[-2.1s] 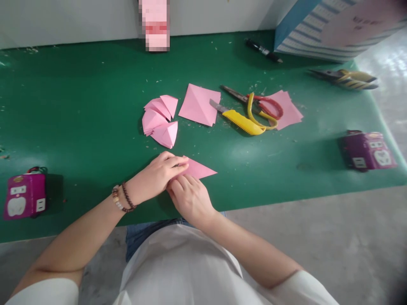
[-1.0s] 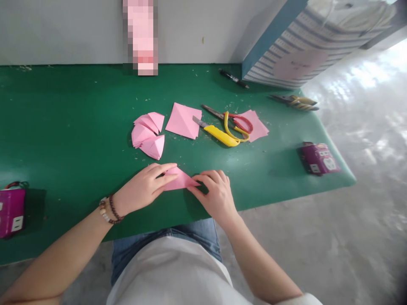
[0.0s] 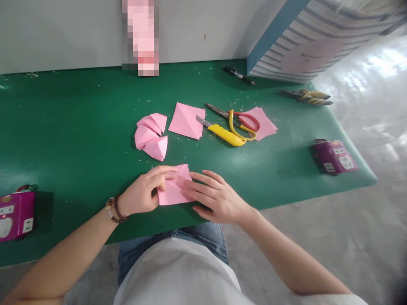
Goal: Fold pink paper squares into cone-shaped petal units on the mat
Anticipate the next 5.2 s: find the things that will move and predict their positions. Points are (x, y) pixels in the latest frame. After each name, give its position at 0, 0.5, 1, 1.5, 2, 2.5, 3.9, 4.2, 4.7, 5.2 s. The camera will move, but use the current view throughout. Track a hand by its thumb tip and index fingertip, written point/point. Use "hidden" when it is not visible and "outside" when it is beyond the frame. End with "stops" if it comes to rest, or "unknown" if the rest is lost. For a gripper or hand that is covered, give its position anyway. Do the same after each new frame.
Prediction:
left hand: (159, 189)/(162, 194) (167, 189)/(168, 188) (164, 187)/(174, 181) (173, 198)/(182, 191) (171, 199)/(182, 188) (172, 198)/(182, 187) (175, 200)/(179, 185) (171, 200)/(179, 185) (173, 202)/(178, 187) (160, 187)/(178, 176)
right hand: (194, 201)/(182, 192) (193, 181)/(187, 176) (194, 175)/(185, 175) (192, 176)/(185, 177) (193, 173)/(184, 173) (192, 171)/(186, 172) (189, 206)/(184, 202) (186, 211)/(183, 207) (187, 207)/(183, 200) (197, 188)/(196, 187)

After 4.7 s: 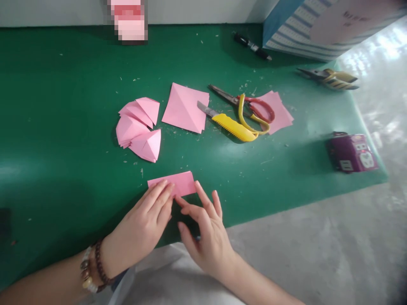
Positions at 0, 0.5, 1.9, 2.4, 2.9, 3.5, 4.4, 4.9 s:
pink paper square: (172, 185) (173, 186) (171, 187) (170, 188) (175, 190) (176, 195) (173, 179) (174, 178)
left hand: (168, 214)/(175, 195) (152, 198)/(175, 183) (161, 209)/(177, 195) (140, 217)/(163, 200) (165, 197)/(178, 183) (158, 196)/(170, 200) (164, 193)/(176, 184) (164, 190)/(175, 180)
right hand: (186, 221)/(181, 213) (199, 196)/(197, 196) (181, 189)/(173, 179) (189, 188)/(182, 174) (196, 194)/(195, 197) (198, 209)/(188, 210) (192, 173)/(185, 173) (192, 168)/(185, 169)

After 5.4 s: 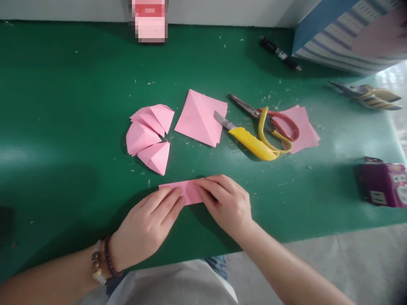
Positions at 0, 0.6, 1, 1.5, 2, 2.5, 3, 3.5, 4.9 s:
left hand: (171, 212)/(185, 199) (171, 213)/(183, 199) (171, 211)/(184, 198) (179, 213)/(185, 200) (177, 213)/(186, 201) (175, 214)/(188, 202) (163, 202)/(192, 189) (163, 207)/(186, 201) (171, 202)/(188, 197)
right hand: (203, 184)/(194, 183) (203, 183)/(194, 183) (203, 184)/(195, 183) (206, 201)/(198, 191) (193, 199)/(195, 177) (215, 196)/(219, 173) (201, 198)/(201, 177) (204, 182)/(205, 181) (187, 202)/(187, 204)

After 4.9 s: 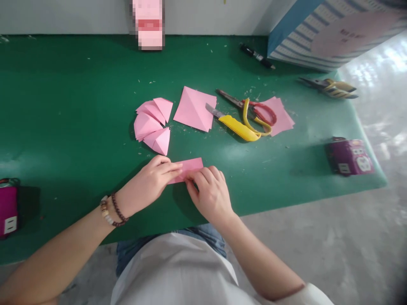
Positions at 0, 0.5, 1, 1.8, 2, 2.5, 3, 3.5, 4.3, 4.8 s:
pink paper square: (184, 170) (186, 170) (183, 171) (185, 170) (185, 170) (185, 187) (181, 185) (185, 186) (184, 185) (181, 178)
left hand: (174, 176)/(187, 171) (171, 174)/(185, 172) (170, 178)/(185, 176) (170, 178)/(186, 174) (167, 179)/(185, 173) (169, 177)/(170, 164) (168, 184)/(176, 171) (171, 182)/(173, 185) (168, 182)/(174, 188) (171, 188)/(177, 192)
right hand: (187, 177)/(187, 180) (172, 181)/(174, 187) (193, 197)/(190, 195) (216, 192)/(215, 188) (212, 188)/(210, 182) (202, 174)/(203, 178) (197, 176)/(197, 165) (204, 180)/(201, 180) (205, 180)/(199, 175) (210, 188)/(191, 184)

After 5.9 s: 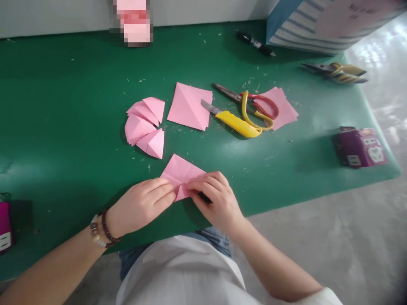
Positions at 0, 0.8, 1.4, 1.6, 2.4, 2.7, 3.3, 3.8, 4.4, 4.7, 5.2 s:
left hand: (169, 199)/(182, 196) (172, 198)/(184, 192) (167, 196)/(182, 194) (175, 197)/(180, 194) (170, 197)/(181, 195) (176, 195)/(181, 194) (176, 194)/(183, 192) (176, 193)/(183, 193) (170, 191)/(185, 192) (170, 192)/(184, 191) (176, 194)/(183, 192)
right hand: (192, 189)/(185, 191) (192, 187)/(186, 187) (188, 189)/(185, 188) (184, 190)/(184, 189) (184, 189)/(185, 187) (184, 190)/(185, 187) (198, 211)/(194, 209) (203, 220)/(201, 219) (193, 192)/(192, 196) (182, 195)/(184, 204) (197, 199)/(190, 194)

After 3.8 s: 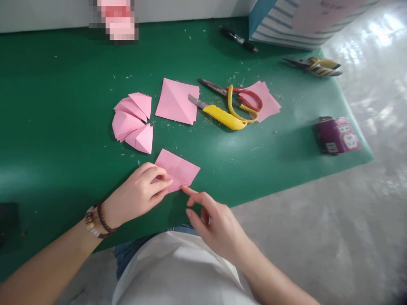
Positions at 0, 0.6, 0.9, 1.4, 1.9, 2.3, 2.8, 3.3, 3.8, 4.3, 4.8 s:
left hand: (166, 186)/(173, 186) (160, 185)/(176, 185) (160, 186)/(174, 184) (166, 188)/(173, 186) (165, 190)/(170, 186) (160, 187)/(172, 187) (158, 201)/(170, 196) (160, 204)/(175, 194) (160, 203)/(177, 194) (159, 202)/(181, 191) (159, 201)/(177, 193)
right hand: (193, 211)/(191, 210) (183, 185)/(182, 190) (173, 188)/(175, 197) (186, 191)/(180, 187) (201, 193)/(191, 185) (200, 177)/(189, 176) (187, 188)/(184, 186) (178, 178)/(177, 180) (178, 177)/(177, 178) (178, 176)/(178, 177) (193, 194)/(184, 195)

